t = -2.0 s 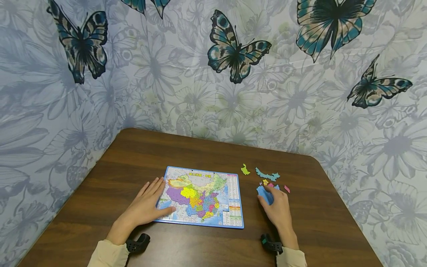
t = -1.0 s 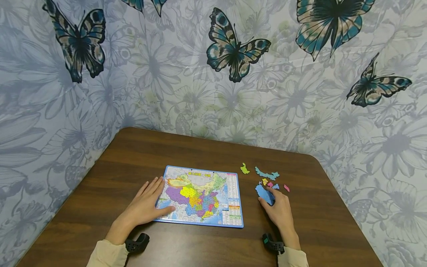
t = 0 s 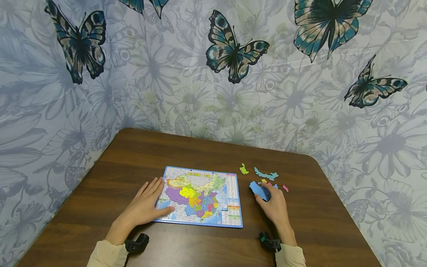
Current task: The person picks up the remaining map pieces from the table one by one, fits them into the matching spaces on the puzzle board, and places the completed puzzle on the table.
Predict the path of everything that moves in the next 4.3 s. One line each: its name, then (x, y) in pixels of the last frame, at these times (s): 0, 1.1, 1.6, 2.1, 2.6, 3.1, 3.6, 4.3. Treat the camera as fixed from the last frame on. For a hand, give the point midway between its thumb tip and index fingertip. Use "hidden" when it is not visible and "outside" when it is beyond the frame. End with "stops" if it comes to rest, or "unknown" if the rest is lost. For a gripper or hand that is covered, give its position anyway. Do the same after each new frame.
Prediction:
large blue map piece: (260, 191) (240, 186) (230, 183) (217, 181) (207, 181) (197, 182) (190, 183) (183, 183)
right hand: (258, 191) (238, 186) (228, 184) (216, 181) (205, 182) (195, 183) (187, 184) (180, 185)

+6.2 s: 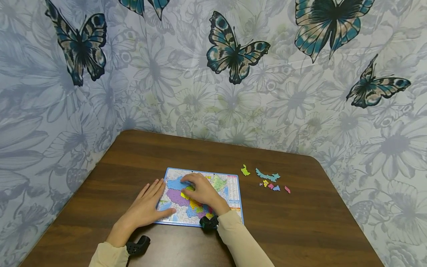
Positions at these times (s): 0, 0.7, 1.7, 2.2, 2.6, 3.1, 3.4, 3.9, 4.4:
right hand: (180, 188) (173, 189) (170, 191) (170, 191) (173, 189) (185, 186) (194, 183) (212, 182) (229, 182)

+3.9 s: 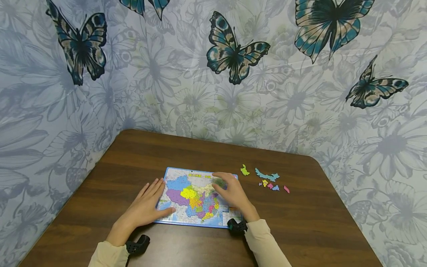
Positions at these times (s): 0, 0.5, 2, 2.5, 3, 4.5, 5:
right hand: (211, 181) (229, 182) (279, 188) (286, 191) (286, 192) (285, 190) (279, 187)

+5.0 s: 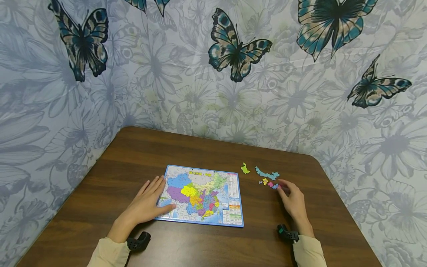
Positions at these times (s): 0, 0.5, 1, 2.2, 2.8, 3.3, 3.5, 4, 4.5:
small elongated pink map piece: (282, 187) (272, 184) (262, 180) (230, 181) (218, 185) (212, 188) (210, 188) (208, 190) (207, 191)
right hand: (279, 185) (270, 183) (259, 181) (226, 182) (214, 187) (207, 191) stops

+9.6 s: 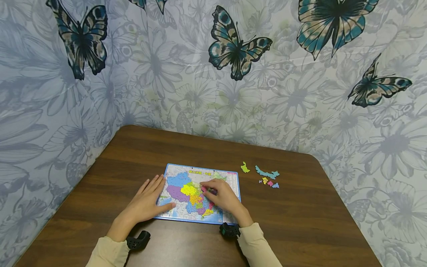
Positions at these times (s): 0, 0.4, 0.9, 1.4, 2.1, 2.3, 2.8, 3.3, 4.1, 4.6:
right hand: (200, 190) (202, 190) (204, 188) (204, 192) (205, 194) (205, 193) (208, 190) (221, 185) (249, 179) (259, 179)

